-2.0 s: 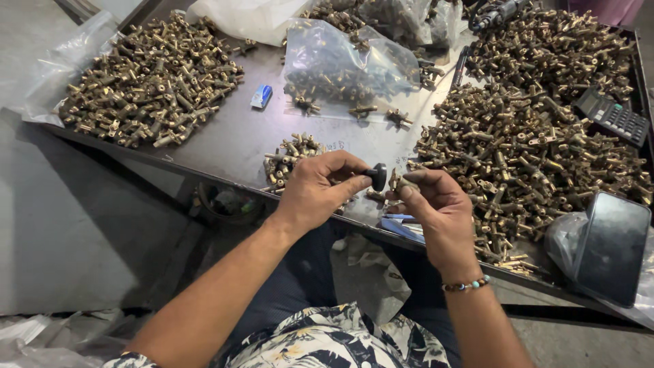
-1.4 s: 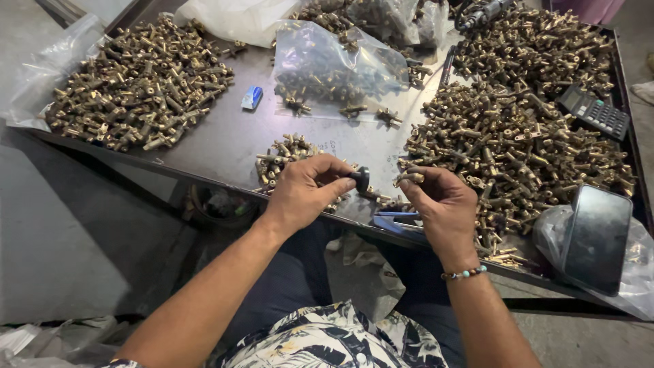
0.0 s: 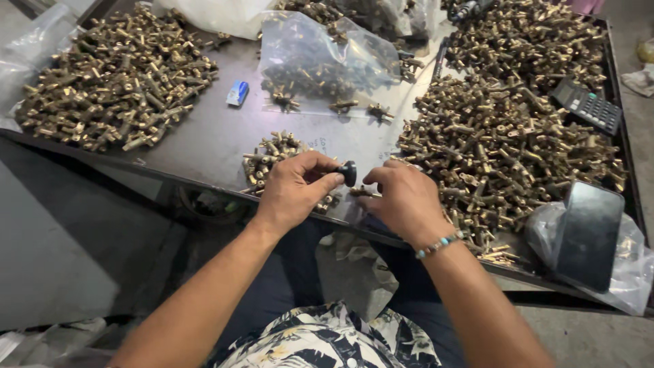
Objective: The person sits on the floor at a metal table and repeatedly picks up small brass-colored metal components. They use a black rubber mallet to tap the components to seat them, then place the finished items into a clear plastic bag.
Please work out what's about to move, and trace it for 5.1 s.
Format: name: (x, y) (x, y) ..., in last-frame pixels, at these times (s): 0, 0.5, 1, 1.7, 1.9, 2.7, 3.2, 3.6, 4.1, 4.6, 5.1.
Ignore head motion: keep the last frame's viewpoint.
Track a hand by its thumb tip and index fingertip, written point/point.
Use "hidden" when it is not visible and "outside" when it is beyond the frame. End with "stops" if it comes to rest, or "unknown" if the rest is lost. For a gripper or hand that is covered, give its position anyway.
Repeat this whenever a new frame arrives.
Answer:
black round knob tool: (348, 173) (361, 182) (369, 189) (366, 191) (321, 146) (342, 183) (363, 182) (366, 190) (364, 195) (323, 166) (346, 174)
brass valve: (363, 192) (390, 183) (390, 193) (386, 195) (375, 178) hidden hidden hidden hidden hidden hidden
brass valve: hidden hidden hidden hidden hidden (377, 194) (390, 182) (387, 193) (379, 201) hidden hidden
left hand: (339, 178)/(338, 170) (350, 189)/(351, 180) (356, 194)/(358, 181) (352, 196)/(356, 184) (312, 157)/(309, 148) (333, 190)/(331, 178) (351, 189)/(351, 179) (353, 196)/(355, 185) (348, 201)/(352, 192) (313, 176)/(312, 164) (337, 181)/(336, 169)
right hand: (362, 203)/(369, 185) (398, 188)/(394, 180) (390, 202)/(391, 190) (397, 193)/(391, 194) (387, 181)/(378, 173) (374, 197)/(379, 191) (396, 183)/(393, 178) (385, 198)/(387, 188) (384, 196)/(378, 200) (386, 173)/(396, 155) (398, 175)/(408, 169)

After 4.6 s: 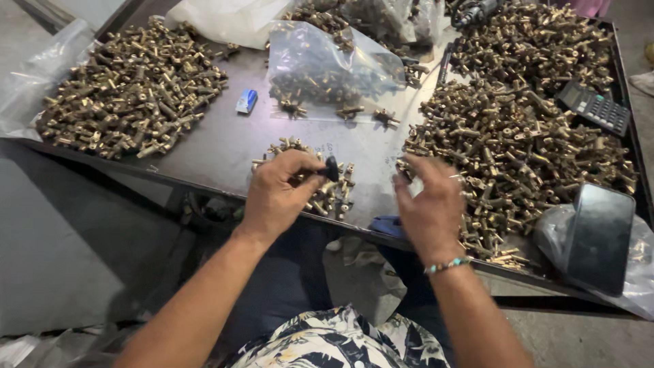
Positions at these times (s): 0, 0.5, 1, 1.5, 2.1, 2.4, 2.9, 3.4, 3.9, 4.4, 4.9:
black round knob tool: (330, 169) (353, 176) (374, 184) (382, 194) (379, 196) (373, 201) (327, 172) (339, 179) (380, 180) (382, 190) (377, 199)
brass valve: hidden (403, 167) (396, 189) (397, 196) (401, 199) (388, 209) hidden hidden hidden hidden hidden
brass valve: hidden hidden hidden hidden hidden hidden hidden (425, 163) (405, 181) (397, 194) (392, 203)
left hand: (321, 179)/(319, 167) (344, 183)/(343, 171) (363, 190)/(366, 180) (367, 197)/(370, 187) (361, 199)/(366, 188) (359, 204)/(364, 196) (318, 180)/(317, 168) (329, 187)/(330, 174) (368, 185)/(370, 173) (367, 192)/(367, 182) (359, 207)/(364, 198)
right hand: (393, 175)/(403, 157) (405, 177)/(415, 170) (401, 199)/(401, 188) (393, 205)/(396, 195) (400, 206)/(422, 175) (392, 203)/(388, 201) (391, 180)/(392, 159) (427, 164)/(436, 157) (420, 185)/(412, 183) (408, 191)/(399, 185) (398, 194)/(389, 212)

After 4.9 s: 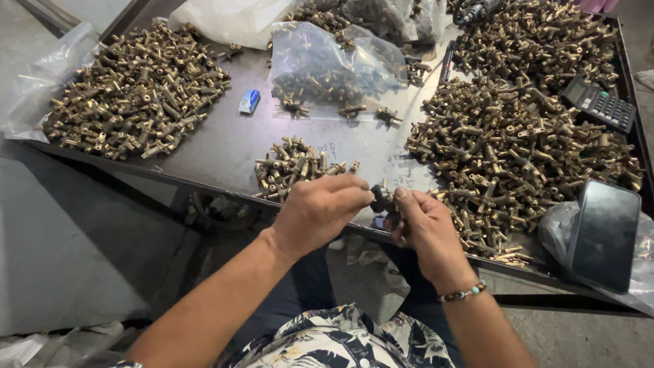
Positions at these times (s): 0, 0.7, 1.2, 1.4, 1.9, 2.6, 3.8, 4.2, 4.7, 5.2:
black round knob tool: (379, 197) (354, 189) (387, 203) (382, 183) (382, 176) (379, 184) (357, 173) (367, 176) (373, 166) (381, 181)
brass valve: hidden (425, 150) (412, 163) (416, 160) (404, 181) (398, 187) hidden hidden hidden hidden
brass valve: hidden hidden hidden hidden hidden hidden (406, 157) (402, 156) (401, 169) (396, 184)
left hand: (361, 205)/(366, 197) (343, 198)/(344, 188) (380, 204)/(382, 192) (373, 190)/(369, 179) (374, 180)/(374, 169) (366, 188)/(370, 177) (346, 180)/(345, 169) (357, 182)/(355, 172) (363, 172)/(364, 160) (368, 185)/(370, 176)
right hand: (399, 192)/(391, 211) (422, 153)/(428, 145) (406, 169)/(421, 163) (409, 170)/(422, 164) (405, 190)/(403, 178) (397, 193)/(400, 182) (409, 165)/(416, 155) (405, 162)/(415, 158) (412, 172)/(404, 172) (401, 187)/(395, 180)

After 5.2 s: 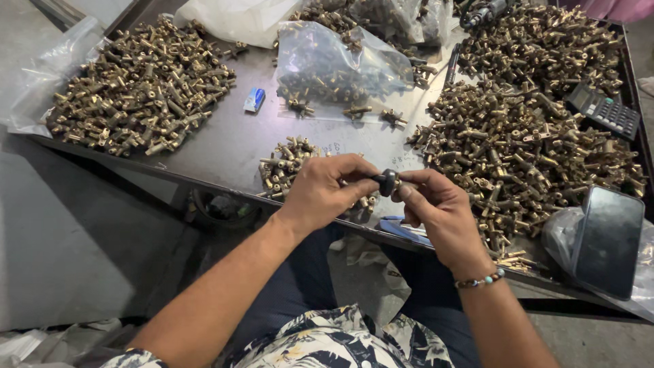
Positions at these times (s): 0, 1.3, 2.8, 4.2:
black round knob tool: (386, 183) (344, 169) (377, 175) (370, 199)
brass valve: hidden (433, 147) (405, 181) (387, 201)
left hand: (373, 187)/(376, 178) (333, 181)/(331, 168) (364, 181)/(365, 168) (361, 186)/(365, 189)
right hand: (406, 190)/(400, 183) (419, 150)/(431, 134) (420, 186)/(417, 181) (390, 216)/(390, 205)

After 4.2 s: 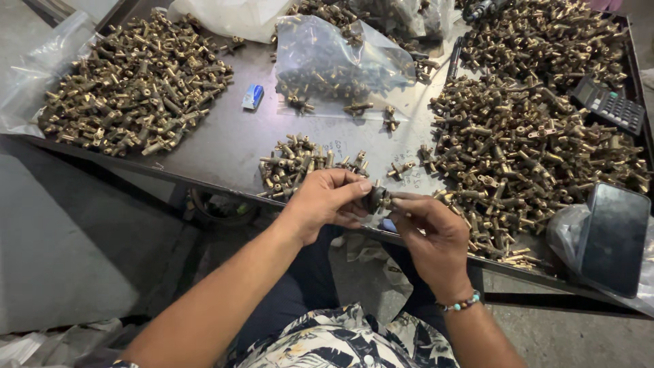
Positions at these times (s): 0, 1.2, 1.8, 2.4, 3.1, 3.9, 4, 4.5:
black round knob tool: (375, 199) (344, 168) (371, 171) (381, 184) (382, 193) (342, 167) (342, 165) (341, 162)
brass valve: (401, 171) (401, 170) (394, 184) (403, 189) (398, 200) hidden hidden hidden
left hand: (366, 186)/(370, 189) (336, 173)/(336, 156) (359, 176)/(359, 164) (368, 186)/(369, 173) (369, 197)/(372, 184) (332, 176)/(331, 165) (332, 176)/(331, 166) (331, 171)/(326, 161)
right hand: (396, 216)/(396, 205) (408, 175)/(407, 167) (402, 188)/(396, 181) (408, 193)/(398, 188) (402, 197)/(392, 201) (382, 125)/(398, 120) (381, 113)/(403, 111) (397, 128)/(392, 127)

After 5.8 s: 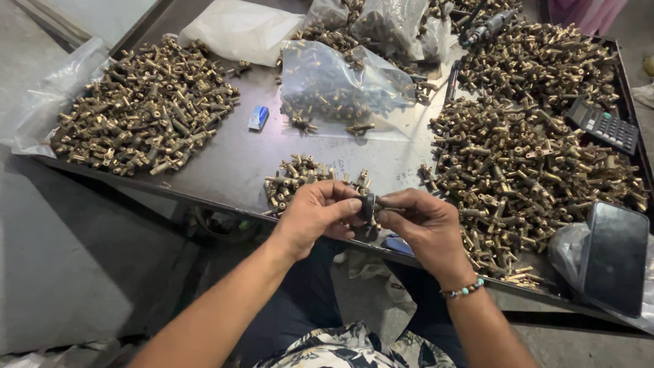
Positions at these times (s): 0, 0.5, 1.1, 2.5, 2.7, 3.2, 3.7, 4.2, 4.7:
black round knob tool: (367, 208) (374, 204) (347, 186) (375, 201) (377, 201) (376, 215) (375, 219) (346, 192) (365, 199)
brass valve: (384, 210) (386, 213) (390, 131) (391, 138) stops
brass valve: (427, 177) (427, 177) hidden (402, 204) (404, 204) (395, 216) (388, 225) hidden hidden
left hand: (358, 205)/(361, 201) (359, 210)/(361, 200) (336, 195)/(334, 186) (361, 209)/(362, 196) (364, 209)/(366, 197) (363, 217)/(367, 201) (361, 224)/(363, 213) (335, 199)/(334, 188) (354, 206)/(353, 194)
right hand: (384, 218)/(383, 206) (395, 200)/(390, 207) (395, 130)/(406, 120) (412, 209)/(412, 199) (412, 211)/(413, 201) (398, 227)/(401, 214) (401, 219)/(398, 221) (399, 207)/(404, 184) (470, 222)/(474, 210)

